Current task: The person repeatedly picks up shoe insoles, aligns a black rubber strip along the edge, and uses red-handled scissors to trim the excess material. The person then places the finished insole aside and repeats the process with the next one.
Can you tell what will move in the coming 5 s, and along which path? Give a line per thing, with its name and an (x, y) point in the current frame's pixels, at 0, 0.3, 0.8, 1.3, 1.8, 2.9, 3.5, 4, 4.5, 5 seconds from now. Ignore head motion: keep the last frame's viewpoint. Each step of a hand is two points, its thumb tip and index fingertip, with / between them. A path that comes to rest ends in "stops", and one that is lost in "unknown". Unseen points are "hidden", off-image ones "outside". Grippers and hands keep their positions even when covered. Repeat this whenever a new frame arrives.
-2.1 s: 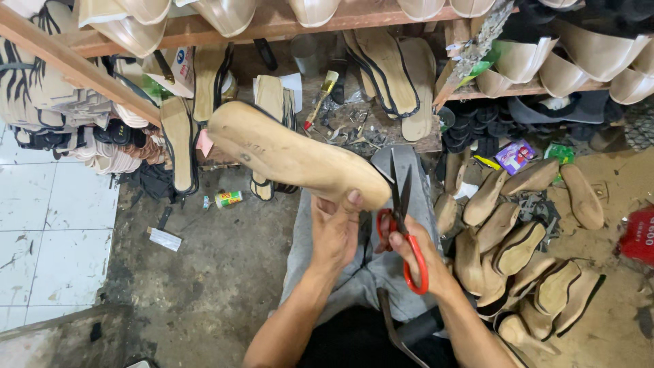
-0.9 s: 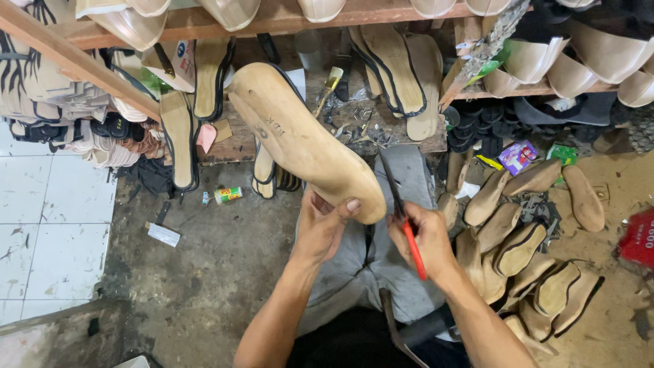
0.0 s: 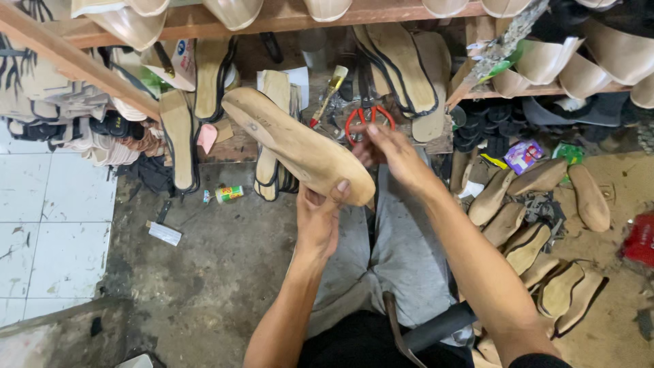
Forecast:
wooden shoe last with attached insole: (299, 147) (366, 164) (537, 242) (552, 295) (609, 364) hidden hidden hidden hidden hidden
left hand: (344, 185)/(329, 159) (403, 222)/(391, 190) (353, 210)/(352, 186) (351, 215)/(354, 193) (351, 216)/(355, 195) (357, 211)/(360, 193) (356, 207)/(360, 191) (357, 207)/(360, 190) (336, 210)/(336, 198) (296, 229)/(296, 224)
right hand: (373, 129)/(354, 133) (418, 218)/(402, 200) (546, 276)/(527, 278) (553, 315)/(547, 320) (617, 366)/outside (459, 240)/(457, 237) (440, 218)/(434, 220) (439, 225)/(459, 223) (523, 182)/(529, 184) (530, 170)/(527, 177)

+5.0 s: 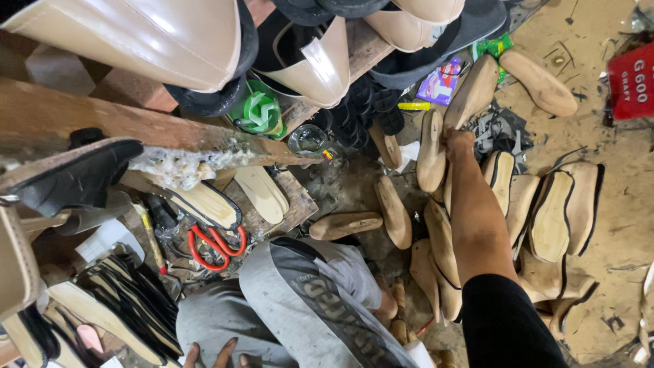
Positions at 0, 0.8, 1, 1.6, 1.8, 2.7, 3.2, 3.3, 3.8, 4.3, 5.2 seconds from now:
wooden shoe last: (472, 94) (416, 207) (351, 296) outside outside outside outside outside outside outside outside
black-edged insole: (204, 202) (204, 202) (204, 202) (204, 202) (204, 202) (204, 202) (125, 324) outside outside outside hidden
left hand: (240, 351)/(236, 347) outside/(311, 331) (295, 367)/(366, 352) outside/(204, 350) outside/(180, 352) outside outside/(133, 362) (151, 366)/(137, 327) outside outside outside/(143, 322)
right hand: (445, 113)/(447, 122) (417, 277)/(406, 271) (418, 307)/(404, 292) outside outside (219, 226)/(217, 188) (204, 335)/(195, 321) outside outside outside outside

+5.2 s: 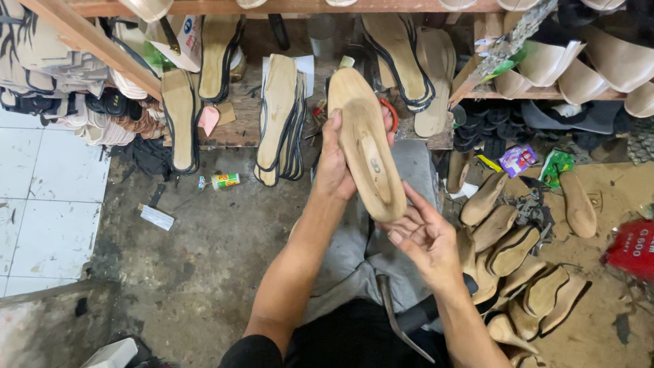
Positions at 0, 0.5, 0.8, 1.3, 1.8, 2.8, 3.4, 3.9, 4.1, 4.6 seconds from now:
wooden shoe last: (367, 145) (370, 145) (368, 142) (370, 141) (382, 176) (406, 185) (399, 176) (396, 177) (390, 173) (380, 162)
black-edged insole: hidden hidden hidden hidden (365, 114) (385, 169) stops
left hand: (334, 111)/(377, 104) (334, 112)/(377, 105) (333, 112)/(376, 106) (337, 118)/(375, 110) (339, 149)/(388, 128) (404, 185)/(430, 173) (381, 148)/(394, 142) (379, 186)/(380, 176) stops
right hand: (393, 235)/(404, 185) (394, 220)/(405, 188) (393, 220)/(403, 189) (395, 232)/(395, 192) (399, 262)/(399, 219) (424, 208)/(439, 182) (408, 209)/(383, 179) (407, 147)/(395, 137) (377, 118)/(369, 114) (362, 129)/(357, 126)

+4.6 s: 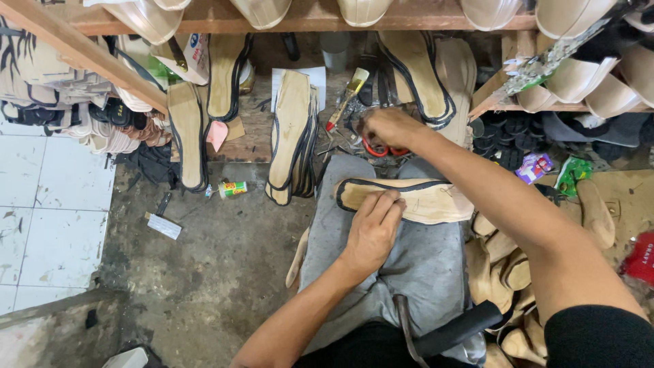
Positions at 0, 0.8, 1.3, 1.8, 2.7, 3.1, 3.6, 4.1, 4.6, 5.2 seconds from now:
wooden shoe last: (412, 210) (413, 212) (413, 214) (408, 209) (420, 215) (417, 214) (417, 213) (417, 212) (418, 211) (428, 178)
black-edged insole: (403, 197) (404, 199) (406, 200) (408, 198) (413, 202) (409, 198) (409, 199) (410, 198) (412, 197) (416, 163)
cobbler's hammer with black handle: (441, 336) (441, 336) (441, 336) (441, 336) (457, 289) (454, 254) (457, 258) (457, 254) (449, 250) (441, 357)
left hand: (399, 215)/(401, 202) (401, 211)/(402, 201) (400, 214)/(403, 203) (396, 215)/(402, 201) (404, 213)/(406, 202) (402, 213)/(405, 202) (409, 212)/(407, 187) (411, 211)/(407, 181) (405, 224)/(408, 186) (415, 217)/(412, 165)
right hand: (375, 142)/(371, 139) (376, 139)/(374, 135) (380, 142)/(376, 133) (409, 209)/(414, 188) (438, 299)/(447, 279) (433, 262)/(434, 255) (432, 258)/(434, 248) (429, 254)/(428, 250) (427, 261)/(431, 253) (477, 283)/(473, 287)

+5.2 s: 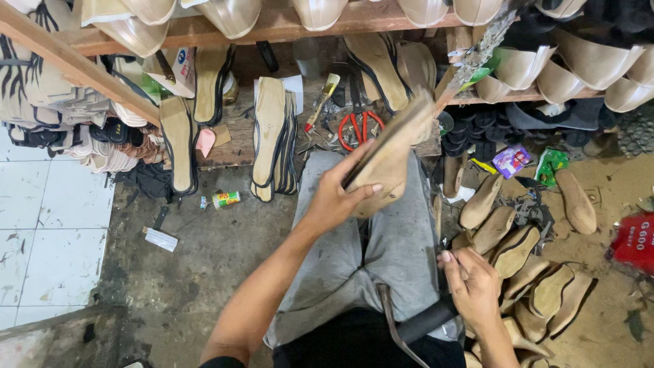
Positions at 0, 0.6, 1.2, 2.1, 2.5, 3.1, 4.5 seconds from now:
red-handled scissors: (359, 118) (359, 118) (359, 118) (351, 121) (366, 222) (376, 258) (397, 252)
wooden shoe last: (388, 158) (351, 151) (349, 197) (336, 246) (335, 252) (342, 269) (321, 285)
black-edged insole: (376, 146) (353, 138) (333, 130) (316, 184) (322, 180) (336, 193) (334, 228)
left hand: (380, 195)/(373, 149) (335, 158)/(366, 146) (343, 173)/(339, 152) (330, 208)/(328, 196) (329, 209)/(330, 196) (338, 224)/(344, 210) (357, 260)/(362, 243)
right hand: (446, 257)/(444, 262) (393, 226)/(381, 223) (366, 281)/(366, 235) (356, 137)/(368, 116) (371, 232)/(378, 229) (380, 246)/(397, 248) (417, 256)/(432, 244)

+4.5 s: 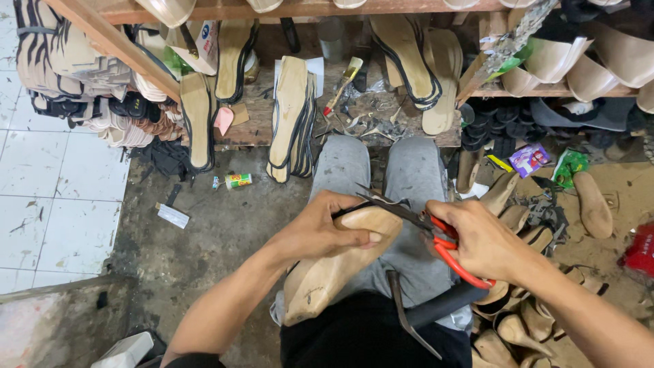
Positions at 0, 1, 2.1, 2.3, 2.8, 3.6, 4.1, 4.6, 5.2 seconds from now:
red-handled scissors: (429, 227) (525, 232) (402, 230) (405, 230) (408, 229) (398, 199) (370, 104) (378, 103) (378, 103)
wooden shoe last: (337, 264) (401, 218) (298, 152) (299, 148) (314, 153) (308, 151) (288, 152) (319, 152) (528, 214)
black-edged insole: (353, 210) (397, 191) (312, 124) (312, 119) (328, 125) (328, 126) (315, 133) (347, 136) hidden
left hand: (374, 242)/(379, 226) (345, 202)/(332, 180) (363, 198)/(344, 174) (360, 202)/(344, 174) (371, 213)/(360, 183) (357, 197)/(342, 169) (339, 180)/(323, 159) (366, 192)/(352, 171) (358, 185)/(355, 159)
right hand: (434, 243)/(451, 231) (477, 258)/(490, 219) (375, 238)/(396, 223) (390, 228)/(411, 235) (400, 228)/(409, 229) (390, 205)/(406, 211) (370, 110)/(377, 99) (392, 171)/(373, 165) (537, 266)/(522, 261)

